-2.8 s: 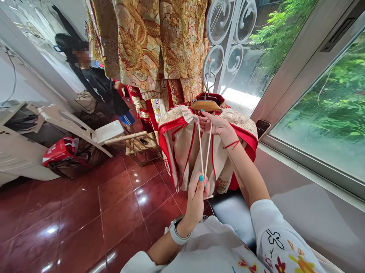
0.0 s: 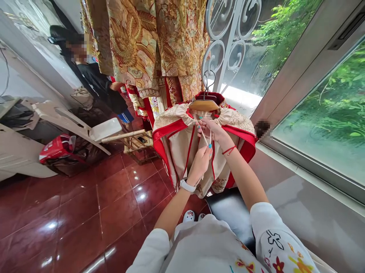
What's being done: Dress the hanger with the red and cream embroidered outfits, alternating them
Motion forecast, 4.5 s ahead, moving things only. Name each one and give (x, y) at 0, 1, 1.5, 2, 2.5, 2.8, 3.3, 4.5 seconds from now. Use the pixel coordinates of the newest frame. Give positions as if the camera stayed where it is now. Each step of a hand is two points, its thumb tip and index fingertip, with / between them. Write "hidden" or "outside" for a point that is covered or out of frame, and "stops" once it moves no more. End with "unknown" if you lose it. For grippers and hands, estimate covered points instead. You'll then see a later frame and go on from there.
left hand: (213, 143)/(208, 156) (208, 144)/(206, 154) (197, 131)/(204, 125) (202, 133)/(207, 134) (204, 135)/(210, 131) (204, 132)/(215, 127) (137, 117)/(135, 109) (190, 121)/(185, 131)
right hand: (199, 118)/(200, 124) (201, 135)/(204, 137) (213, 134)/(205, 135) (218, 134)/(205, 136) (213, 135)/(208, 136) (211, 138)/(203, 135) (227, 141)/(219, 142) (215, 126)/(216, 123)

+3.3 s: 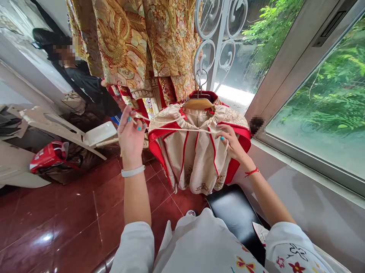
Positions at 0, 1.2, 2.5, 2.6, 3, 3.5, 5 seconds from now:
left hand: (130, 118)/(127, 111) (185, 120)/(180, 131) (198, 124)/(202, 121) (197, 124)/(200, 123) (187, 125)/(187, 128) (190, 127)/(188, 128) (151, 121)/(149, 125)
right hand: (222, 139)/(214, 140) (209, 124)/(210, 122) (196, 122)/(196, 126) (196, 123)/(196, 126) (216, 118)/(214, 123) (218, 120)/(219, 127) (236, 121)/(229, 114)

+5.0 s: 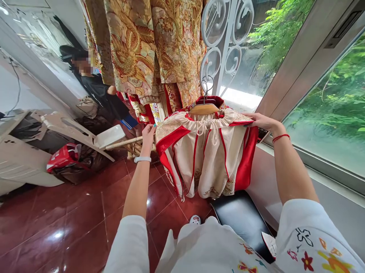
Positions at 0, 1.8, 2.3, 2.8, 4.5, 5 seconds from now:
cream embroidered jacket with red trim: (270, 244) hidden hidden (219, 212) (212, 190) (218, 213)
left hand: (157, 125)/(155, 129) (188, 197)/(190, 194) (216, 207)/(215, 196) (196, 191)/(196, 188) (156, 185)/(154, 181) (214, 213)/(221, 196)

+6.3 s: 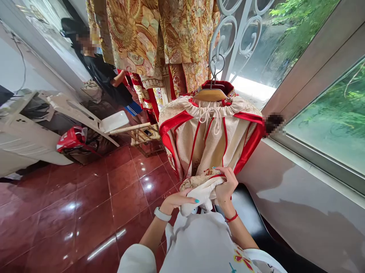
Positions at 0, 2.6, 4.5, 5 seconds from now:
cream embroidered jacket with red trim: (201, 190) (173, 109) (166, 139) (172, 128)
left hand: (196, 204)/(198, 195) (178, 110)/(165, 94) (168, 119)/(169, 114) (175, 118)/(175, 109)

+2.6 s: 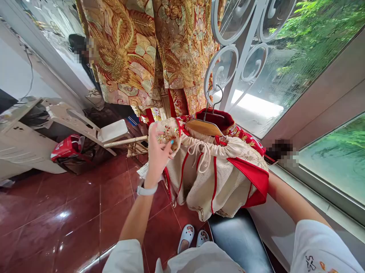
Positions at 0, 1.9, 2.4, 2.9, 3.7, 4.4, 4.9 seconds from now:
cream embroidered jacket with red trim: (167, 138) (158, 172) (164, 162) (173, 160) (197, 163) (200, 153) (205, 152)
left hand: (172, 140)/(158, 121) (160, 151)/(164, 140) (169, 147)/(172, 133) (177, 149)/(176, 131) (171, 146)/(167, 135) (175, 158)/(160, 148) (166, 175)/(170, 170)

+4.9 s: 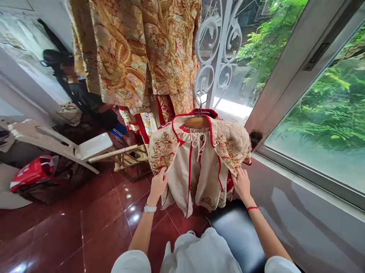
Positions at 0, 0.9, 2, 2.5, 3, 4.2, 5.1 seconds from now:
cream embroidered jacket with red trim: (197, 148) (191, 154) (188, 153) (191, 151) (186, 151) (193, 155) (194, 152)
left hand: (165, 173)/(167, 169) (194, 170)/(194, 166) (193, 177)/(192, 187) (205, 168)/(206, 167) (174, 187)/(168, 186) (201, 187)/(202, 183) (172, 193)/(170, 192)

